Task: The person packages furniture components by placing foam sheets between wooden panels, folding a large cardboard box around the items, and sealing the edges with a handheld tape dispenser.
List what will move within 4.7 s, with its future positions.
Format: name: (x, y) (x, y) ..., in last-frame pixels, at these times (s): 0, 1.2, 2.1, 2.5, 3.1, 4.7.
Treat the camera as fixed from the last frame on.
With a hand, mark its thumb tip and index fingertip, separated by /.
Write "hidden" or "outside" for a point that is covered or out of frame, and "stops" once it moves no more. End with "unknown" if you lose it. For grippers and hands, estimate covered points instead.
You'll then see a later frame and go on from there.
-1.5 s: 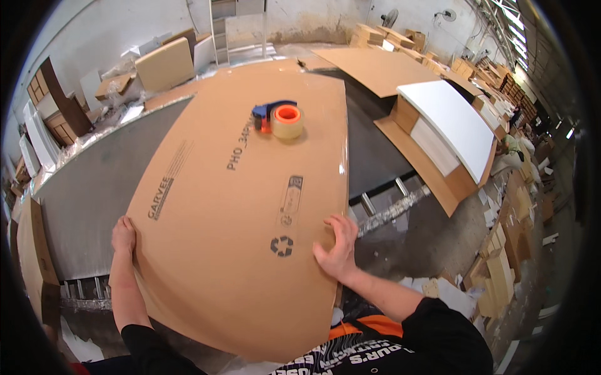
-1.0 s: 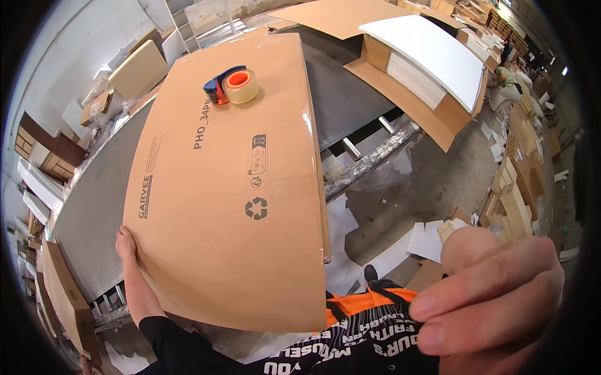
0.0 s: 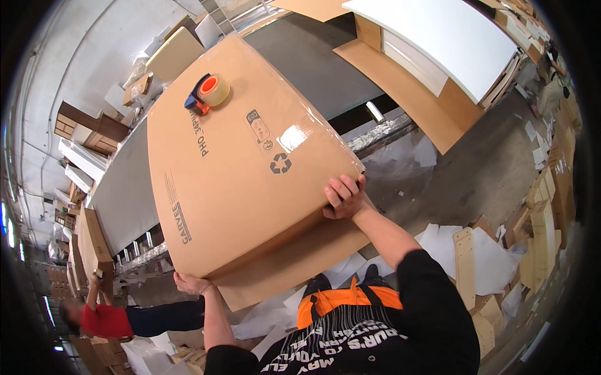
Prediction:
GARVEE cardboard box with taped edges: (239, 169) (210, 166) (206, 171) (212, 179) (209, 180) (166, 205)
blue and orange tape dispenser: (208, 93) (208, 93) (306, 185) (315, 197) (328, 215) (198, 284)
left hand: (179, 270)/(174, 273) (295, 226)/(290, 202) (279, 229)/(270, 199) (273, 233)/(264, 205) (268, 234)/(258, 206) (194, 277)/(178, 258)
right hand: (319, 207)/(323, 184) (221, 84)/(208, 74) (300, 181)/(302, 163) (327, 232)/(331, 224) (320, 206)/(327, 194) (186, 284)/(194, 275)

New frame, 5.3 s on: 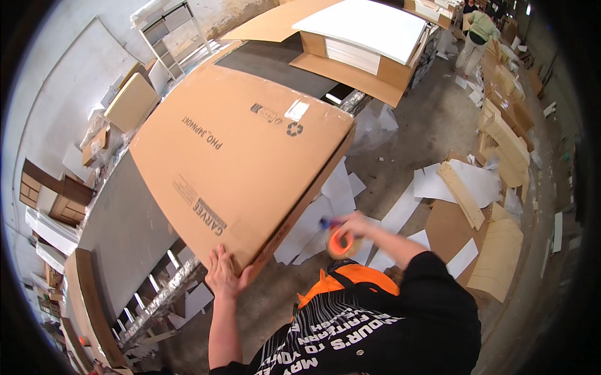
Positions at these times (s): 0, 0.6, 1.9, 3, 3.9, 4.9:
GARVEE cardboard box with taped edges: (239, 159) (235, 159) (221, 185) (217, 190) (220, 183) (223, 162)
blue and orange tape dispenser: (340, 237) (367, 195) (210, 329) (195, 304) (221, 328) (343, 211)
left hand: (248, 267)/(228, 256) (248, 271)/(228, 257) (229, 302)/(236, 296) (224, 303)/(236, 283) (225, 302)/(233, 290) (325, 179)/(315, 165)
right hand: (341, 232)/(333, 222) (370, 186)/(355, 173) (208, 332)/(218, 312) (200, 314)/(199, 300) (227, 334)/(218, 321) (342, 206)/(325, 202)

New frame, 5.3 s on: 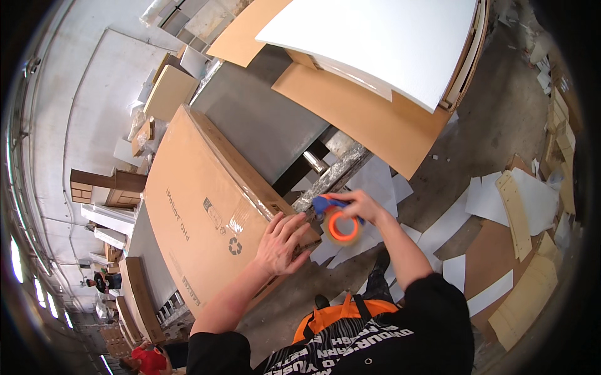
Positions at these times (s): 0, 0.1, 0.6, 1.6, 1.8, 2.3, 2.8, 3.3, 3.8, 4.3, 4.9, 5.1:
GARVEE cardboard box with taped edges: (211, 211) (210, 210) (209, 228) (189, 219) (185, 206) (172, 194) stops
blue and orange tape dispenser: (339, 219) (328, 233) (352, 267) (245, 241) (223, 222) (296, 240) (477, 217) (492, 141) (473, 89) (493, 4) outside outside
stack of white foam sheets: (380, 39) (380, 39) (380, 39) (380, 39) (380, 39) (380, 39) (380, 39) (380, 39) (380, 39) (380, 39) (373, 32) outside
left hand: (309, 252)/(307, 227) (308, 252)/(306, 220) (300, 248)/(289, 216) (204, 285)/(198, 284) (193, 264)/(181, 262) (241, 243)/(229, 222) (474, 192)/(492, 175) (487, 111)/(493, 102) (442, 63)/(445, 66) outside (425, 95)/(414, 123) (414, 78)/(407, 107)
right hand: (339, 224)/(324, 209) (337, 228)/(318, 217) (358, 267)/(335, 242) (253, 250)/(248, 209) (235, 231)/(226, 201) (314, 261)/(294, 197) (495, 234)/(470, 158) (506, 151)/(472, 102) (484, 92)/(433, 66) (501, 5)/outside outside outside

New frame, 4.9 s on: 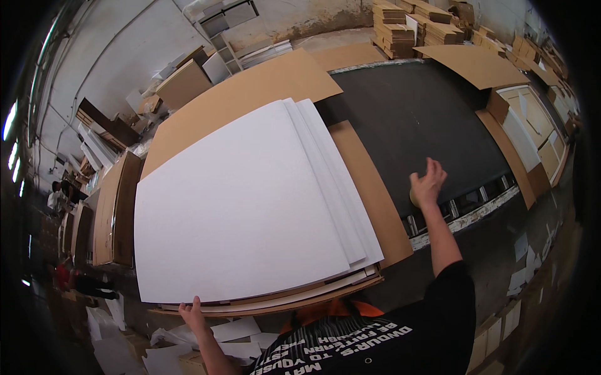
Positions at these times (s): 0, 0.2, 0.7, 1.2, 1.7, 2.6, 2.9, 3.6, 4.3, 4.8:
blue and orange tape dispenser: (418, 195) (309, 254) stops
stack of white foam sheets: (249, 206) (240, 207) (226, 211) (218, 202) (324, 85) (533, 114) (532, 125) stops
large white foam sheet: (362, 211) (362, 211) (362, 211) (362, 211) (362, 211) (362, 211) (362, 211) (217, 214) (213, 207) (181, 195)
left hand: (193, 296)/(185, 299) (186, 286)/(191, 289) (192, 274)/(180, 283) (179, 238)/(158, 235) (254, 242)/(194, 142) (242, 340)/(205, 327) (220, 354)/(193, 353) (228, 285)/(214, 260) (181, 280)/(164, 262) (128, 255)/(123, 245)
right hand: (414, 176)/(423, 165) (338, 214)/(350, 199) (297, 225)/(315, 205) (289, 255)/(300, 224) (455, 301)/(512, 283) (563, 177)/(558, 179) (520, 189)/(521, 190) (298, 241)/(302, 223) (268, 213)/(273, 181) (239, 165)/(243, 162)

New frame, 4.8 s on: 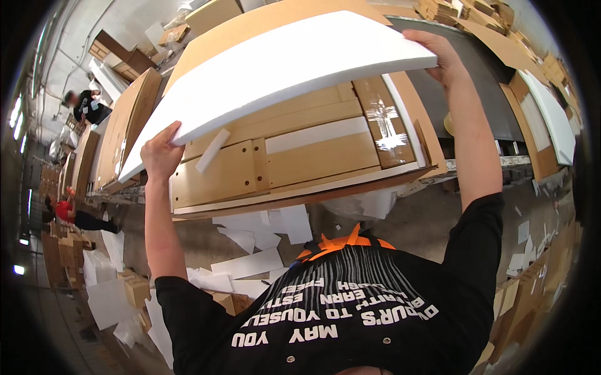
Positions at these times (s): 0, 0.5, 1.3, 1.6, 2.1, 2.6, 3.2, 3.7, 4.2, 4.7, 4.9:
large white foam sheet: (272, 70) (250, 45) (246, 31) (245, 27) (247, 30) (237, 38) (247, 43) (257, 40) (269, 44) (276, 114) (276, 113)
small white foam strip: (213, 150) (213, 150) (233, 139) (197, 235) (257, 267) (269, 152) (293, 137) (293, 134) (272, 293) hidden hidden
left hand: (179, 137)/(177, 121) (146, 124)/(128, 113) (223, 160)/(212, 147) (212, 245)/(196, 245) (265, 279)/(252, 278) (259, 175)/(254, 160) (276, 150)/(278, 142) (271, 146)/(274, 139) (278, 304)/(262, 300) (169, 195)/(148, 194) (178, 189)/(158, 191)
right hand: (405, 30)/(399, 33) (390, 21)/outside (390, 12)/outside (395, 8)/outside (394, 12)/outside (395, 16)/(397, 4) (395, 24)/(397, 12) (392, 29)/(395, 16) (400, 40)/(401, 26) (407, 133)/(398, 125) (406, 136)/(395, 120)

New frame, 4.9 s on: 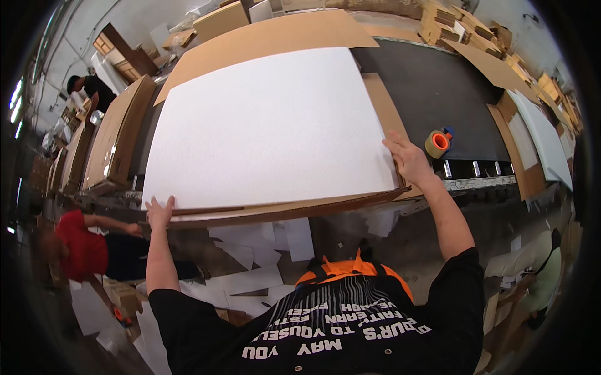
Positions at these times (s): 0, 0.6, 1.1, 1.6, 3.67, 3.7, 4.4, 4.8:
large white foam sheet: (268, 131) (263, 136) (257, 140) (252, 139) (217, 142) (217, 142) (217, 142) hidden
large cardboard box with folding lid: (272, 131) (272, 131) (272, 131) (272, 131) (234, 99) (235, 99) (243, 144) (248, 149)
left hand: (169, 196)/(149, 196) (150, 190)/(139, 204) (154, 204)/(143, 209) (153, 205)/(148, 210) (255, 195)/(239, 174) (254, 193)/(238, 173) (162, 179)/(162, 128) (198, 217)/(202, 181)
right hand: (391, 158)/(382, 142) (352, 170)/(370, 142) (355, 174)/(374, 150) (358, 187)/(374, 162) (368, 85)/(370, 86) (369, 92)/(372, 93) (258, 210)/(253, 190) (239, 227)/(241, 222)

